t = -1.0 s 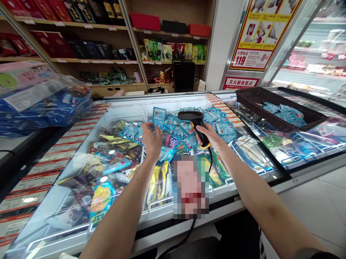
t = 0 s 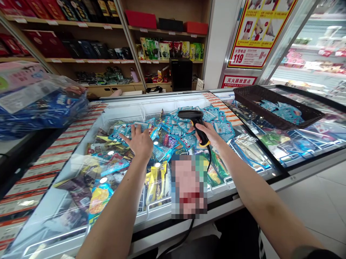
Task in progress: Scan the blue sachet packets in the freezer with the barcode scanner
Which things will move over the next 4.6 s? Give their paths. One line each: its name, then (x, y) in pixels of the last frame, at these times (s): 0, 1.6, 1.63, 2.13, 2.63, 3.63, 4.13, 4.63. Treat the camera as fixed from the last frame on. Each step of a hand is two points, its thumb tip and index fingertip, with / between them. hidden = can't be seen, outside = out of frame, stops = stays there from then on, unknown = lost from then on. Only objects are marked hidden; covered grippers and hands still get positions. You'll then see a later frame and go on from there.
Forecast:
black barcode scanner: (196, 121) (198, 123) (198, 121) (209, 112) (218, 110) (192, 129) (188, 132) (186, 134)
right hand: (197, 125)/(193, 126) (198, 127)/(195, 130) (198, 126)/(196, 129) (203, 124)/(204, 120) (214, 118)/(212, 118) (193, 138)/(190, 136) (189, 143)/(185, 139) (187, 144)/(184, 141)

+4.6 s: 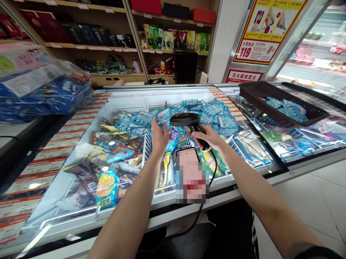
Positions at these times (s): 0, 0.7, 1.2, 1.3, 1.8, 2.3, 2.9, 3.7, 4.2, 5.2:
black barcode scanner: (192, 124) (192, 124) (193, 124) (193, 124) (199, 119) (210, 112) (209, 111) (209, 111) (203, 115) (192, 123)
blue sachet packet: (164, 117) (164, 117) (164, 117) (165, 117) (160, 117) (144, 119) (149, 121) stops
blue sachet packet: hidden hidden hidden hidden hidden hidden (187, 133) (186, 131) (175, 121) (167, 119)
left hand: (168, 122)/(162, 120) (167, 123)/(162, 120) (168, 124)/(162, 121) (168, 124)/(162, 121) (161, 123)/(157, 119) (151, 125)/(139, 116) (190, 130)/(184, 127) (193, 136)/(183, 128) (176, 127)/(170, 122) (173, 127)/(167, 123)
right hand: (193, 134)/(190, 131) (193, 134)/(190, 132) (193, 134)/(191, 132) (193, 134)/(191, 132) (200, 126)/(198, 127) (208, 116)/(206, 117) (208, 116)/(206, 118) (208, 116)/(205, 119) (202, 121)/(200, 123) (192, 131)/(189, 130)

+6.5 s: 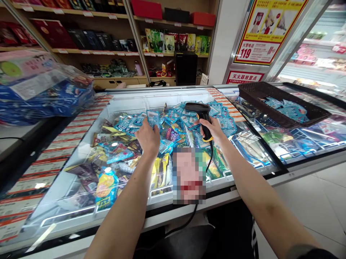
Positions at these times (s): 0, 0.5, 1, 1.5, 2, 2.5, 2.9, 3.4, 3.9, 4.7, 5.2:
black barcode scanner: (203, 115) (205, 114) (206, 113) (209, 112) (207, 112) (199, 119) (198, 120) (197, 121) (197, 121) (200, 118) (203, 116)
blue sachet packet: (154, 119) (149, 122) (144, 123) (144, 123) (144, 123) (144, 123) (144, 123) (144, 123) (144, 123) hidden hidden
blue sachet packet: hidden hidden hidden (193, 130) (188, 130) (171, 121) (169, 120) (168, 118) (168, 118) (161, 122) (147, 124)
left hand: (156, 126)/(147, 117) (163, 130)/(165, 128) (171, 130)/(173, 127) (197, 132)/(196, 130) (179, 127)/(179, 126) (162, 123)/(162, 117) (161, 123)/(160, 116) (161, 122)/(159, 115) (161, 122)/(159, 115) (169, 127)/(170, 122) (158, 126)/(162, 125)
right hand: (200, 119)/(200, 121) (204, 118)/(203, 120) (204, 117)/(203, 120) (207, 115)/(205, 118) (206, 116)/(204, 118) (200, 124)/(199, 126) (198, 126)/(197, 129) (196, 129)/(196, 130) (196, 129)/(195, 129) (199, 124)/(198, 127) (201, 121)/(201, 124)

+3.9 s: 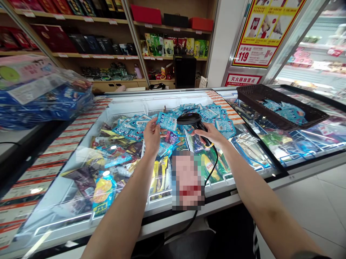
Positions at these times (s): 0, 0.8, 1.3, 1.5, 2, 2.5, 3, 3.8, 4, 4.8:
black barcode scanner: (196, 124) (199, 121) (202, 119) (203, 118) (203, 118) (202, 117) (197, 120) (193, 124) (193, 124) (198, 121)
blue sachet packet: (167, 122) (160, 126) (146, 127) (139, 127) (139, 127) (139, 127) (139, 127) (139, 127) (139, 127) hidden
blue sachet packet: hidden hidden hidden hidden hidden (179, 124) (172, 121) (169, 119) (169, 119) (154, 125)
left hand: (160, 125)/(158, 118) (168, 130)/(169, 125) (157, 130)/(161, 128) (160, 129)/(162, 126) (178, 128)/(176, 129) (181, 123)/(177, 127) (169, 124)/(166, 126) (169, 125)/(165, 127) (169, 125)/(165, 127) (153, 125)/(144, 118)
right hand: (195, 132)/(194, 132) (198, 128)/(197, 130) (200, 125)/(201, 127) (201, 123)/(201, 125) (201, 122)/(200, 126) (200, 122)/(200, 125) (196, 127)/(196, 129) (192, 133)/(191, 134) (192, 133)/(191, 133) (196, 127)/(195, 130)

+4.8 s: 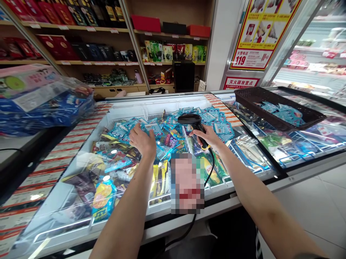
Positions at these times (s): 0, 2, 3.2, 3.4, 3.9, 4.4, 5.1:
black barcode scanner: (196, 124) (204, 120) (193, 126) stops
right hand: (194, 131)/(194, 133) (201, 123)/(200, 126) (191, 135)/(191, 136) stops

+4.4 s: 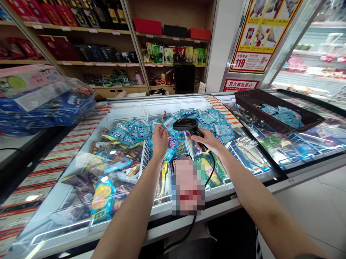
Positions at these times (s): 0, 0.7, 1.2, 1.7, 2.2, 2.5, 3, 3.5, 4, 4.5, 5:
black barcode scanner: (192, 129) (193, 128) (195, 126) (198, 124) (204, 122) (205, 121) (205, 119) (204, 120) stops
blue sachet packet: (170, 126) (170, 126) (157, 130) (157, 128) (154, 126) (145, 129) hidden hidden hidden hidden hidden
left hand: (168, 128)/(165, 125) (166, 129)/(163, 124) (152, 130)/(151, 123) (160, 135)/(162, 131) (163, 134)/(166, 130) (162, 133)/(162, 129) (169, 126)/(167, 121) (159, 127)/(158, 127) (174, 116)/(171, 112) (166, 116)/(162, 113) (182, 113)/(183, 111)
right hand: (192, 138)/(190, 137) (193, 137)/(191, 137) (194, 135)/(193, 135) (197, 131)/(196, 133) (202, 125)/(201, 127) (203, 124)/(201, 127) (203, 122)/(201, 124) (202, 123)/(199, 127) stops

